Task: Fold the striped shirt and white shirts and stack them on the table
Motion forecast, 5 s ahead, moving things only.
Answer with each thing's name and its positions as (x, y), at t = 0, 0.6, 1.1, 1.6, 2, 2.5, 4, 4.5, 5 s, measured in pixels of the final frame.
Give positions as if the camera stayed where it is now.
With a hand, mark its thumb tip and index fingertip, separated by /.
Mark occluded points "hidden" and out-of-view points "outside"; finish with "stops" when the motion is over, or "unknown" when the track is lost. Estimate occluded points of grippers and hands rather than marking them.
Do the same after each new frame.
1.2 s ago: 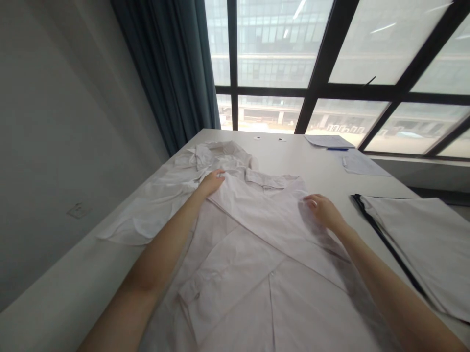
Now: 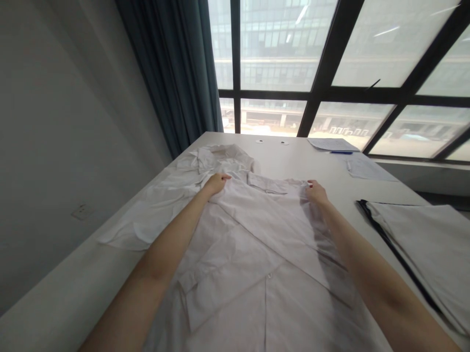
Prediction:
left hand: (225, 181)/(232, 178) (229, 177)/(235, 168) (226, 180)/(225, 173) (218, 196)/(225, 186) (211, 195)/(220, 191) (236, 202)/(241, 191) (227, 210)/(243, 204) (222, 205)/(238, 197) (211, 197)/(224, 191)
right hand: (306, 186)/(306, 182) (310, 181)/(312, 178) (282, 197)/(277, 190) (277, 244)/(267, 233) (276, 242)/(272, 243) (274, 241)/(264, 229) (357, 261)/(341, 238) (345, 303)/(330, 290) (339, 283)/(336, 283)

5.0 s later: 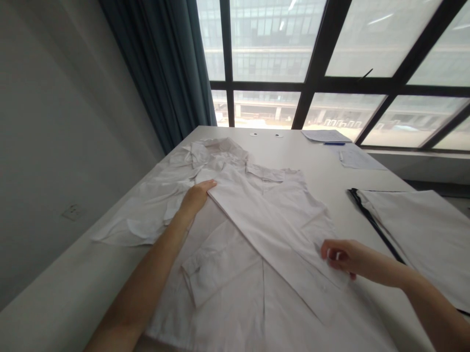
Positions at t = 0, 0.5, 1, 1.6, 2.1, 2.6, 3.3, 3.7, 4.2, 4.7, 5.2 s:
left hand: (205, 191)/(218, 185) (213, 188)/(222, 183) (234, 182)/(232, 174) (221, 173)/(219, 175) (236, 179)/(237, 175) (239, 181)/(228, 173) (231, 190)/(229, 181) (215, 186)/(216, 180) (210, 184)/(207, 188) (205, 183)/(205, 183) (226, 193)/(229, 185)
right hand: (329, 266)/(326, 266) (325, 255)/(319, 252) (294, 221)/(289, 215) (303, 218)/(298, 213) (300, 219)/(296, 212) (302, 220)/(297, 212) (301, 224)/(298, 222) (303, 243)/(298, 232) (306, 244)/(301, 234) stops

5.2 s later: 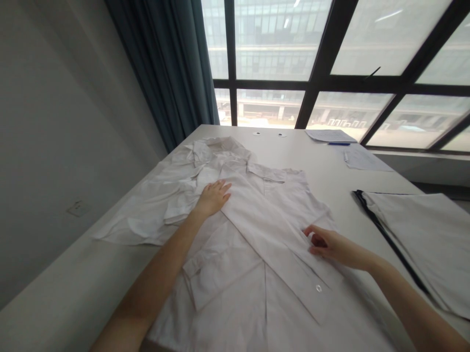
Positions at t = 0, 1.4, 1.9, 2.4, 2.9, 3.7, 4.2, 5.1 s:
left hand: (228, 193)/(231, 184) (222, 169)/(227, 167) (239, 178)/(236, 171) (239, 178)/(237, 172) (244, 185)/(240, 175) (223, 170)/(223, 163) (246, 188)/(246, 188) (231, 204)/(236, 200)
right hand: (310, 248)/(305, 240) (310, 178)/(309, 178) (294, 184)/(296, 178) (322, 185)/(321, 184) (321, 195)/(323, 198) (276, 204)/(268, 200) (256, 183)/(250, 171) (266, 203)/(255, 195)

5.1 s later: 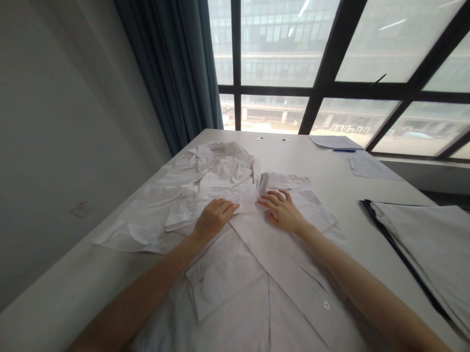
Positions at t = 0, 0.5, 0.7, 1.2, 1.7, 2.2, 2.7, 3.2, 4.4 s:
left hand: (233, 211)/(238, 207) (228, 209)/(233, 208) (225, 206)/(229, 205) (262, 208)/(264, 198) (231, 160)/(228, 153) (244, 185)/(245, 179) (229, 170)/(225, 165) (235, 171)/(231, 166) (255, 179)/(252, 169)
right hand: (270, 211)/(258, 202) (275, 204)/(273, 203) (276, 202)/(274, 201) (279, 199)/(274, 197) (286, 199)/(281, 186) (278, 203)/(276, 195) (304, 184)/(303, 179) (304, 177)/(306, 177) (291, 180)/(287, 173)

